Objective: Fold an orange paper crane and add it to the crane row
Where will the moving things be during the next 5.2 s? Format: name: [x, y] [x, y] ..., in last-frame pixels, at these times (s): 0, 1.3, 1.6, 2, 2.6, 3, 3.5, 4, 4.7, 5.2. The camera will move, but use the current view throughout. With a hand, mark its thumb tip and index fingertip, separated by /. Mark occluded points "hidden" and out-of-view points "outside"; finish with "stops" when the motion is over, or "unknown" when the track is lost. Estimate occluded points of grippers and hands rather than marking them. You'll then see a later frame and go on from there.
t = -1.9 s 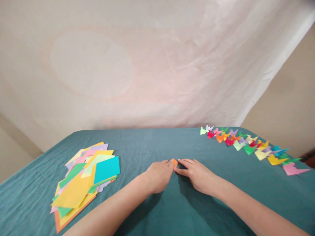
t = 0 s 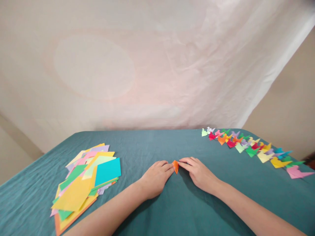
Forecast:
left hand: [168, 178]/[178, 169] [167, 177]/[177, 168] [169, 176]/[178, 168] [170, 175]/[178, 169] [168, 175]/[178, 169] [166, 173]/[178, 168] [166, 173]/[178, 168] [165, 173]/[178, 167] [172, 173]/[179, 169] [175, 177]/[178, 167]
right hand: [191, 169]/[177, 163] [181, 175]/[173, 169] [182, 179]/[174, 175] [184, 182]/[175, 177] [189, 183]/[177, 181] [189, 184]/[177, 181] [189, 184]/[177, 178] [189, 173]/[178, 171] stops

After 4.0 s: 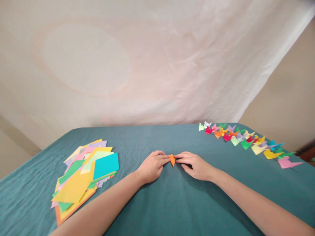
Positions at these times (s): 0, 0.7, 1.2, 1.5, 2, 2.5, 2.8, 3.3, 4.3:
left hand: [161, 166]/[174, 160] [168, 165]/[175, 162] [171, 169]/[174, 160] [172, 170]/[174, 160] [171, 166]/[174, 160] [172, 162]/[172, 162] [173, 166]/[171, 156] [172, 166]/[173, 162] [174, 170]/[173, 164]

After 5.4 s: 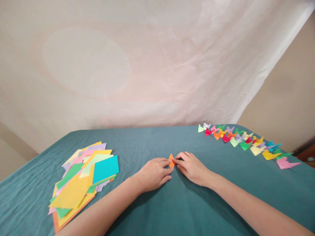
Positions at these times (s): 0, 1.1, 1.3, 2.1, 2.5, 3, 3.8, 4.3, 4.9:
left hand: [172, 178]/[173, 172] [172, 170]/[174, 168] [171, 170]/[173, 169] [169, 170]/[170, 163] [169, 169]/[171, 163] [170, 169]/[173, 161] [172, 173]/[176, 162] [172, 175]/[177, 165] [172, 176]/[175, 169]
right hand: [179, 166]/[171, 161] [176, 166]/[170, 160] [176, 167]/[171, 161] [177, 170]/[172, 165] [176, 170]/[171, 165] [176, 171]/[172, 164] [177, 170]/[172, 165] [180, 165]/[173, 162] [174, 170]/[170, 163]

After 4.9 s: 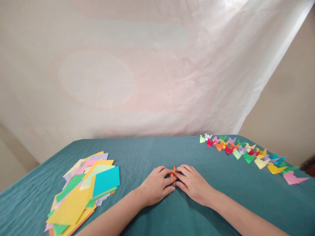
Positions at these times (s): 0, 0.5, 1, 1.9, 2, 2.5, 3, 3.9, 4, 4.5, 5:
left hand: [175, 189]/[178, 181] [175, 190]/[178, 181] [173, 192]/[178, 180] [171, 195]/[179, 187] [171, 194]/[179, 186] [168, 180]/[173, 172] [172, 188]/[176, 175] [174, 192]/[179, 178] [174, 192]/[180, 178] [170, 187]/[177, 183] [169, 184]/[177, 182]
right hand: [177, 183]/[173, 176] [175, 181]/[173, 170] [176, 183]/[175, 167] [180, 193]/[174, 175] [180, 192]/[175, 174] [180, 191]/[174, 178] [180, 193]/[174, 178] [183, 185]/[177, 175] [182, 186]/[176, 174] [181, 187]/[175, 175] [184, 186]/[174, 178]

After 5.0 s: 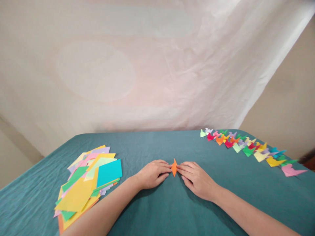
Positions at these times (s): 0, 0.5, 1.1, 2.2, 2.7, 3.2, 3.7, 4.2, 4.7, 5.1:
left hand: [169, 176]/[177, 174] [169, 175]/[176, 174] [168, 175]/[176, 174] [169, 175]/[176, 170] [171, 174]/[176, 169] [171, 174]/[176, 170] [171, 175]/[175, 168] [172, 177]/[176, 167] [173, 179]/[176, 165] [173, 181]/[176, 165]

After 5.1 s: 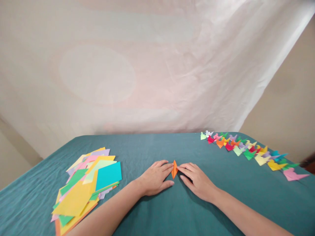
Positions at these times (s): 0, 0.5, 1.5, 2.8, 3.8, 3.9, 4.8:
left hand: [174, 185]/[177, 168] [174, 186]/[177, 169] [174, 182]/[177, 169] [174, 179]/[177, 172] [172, 178]/[176, 172] stops

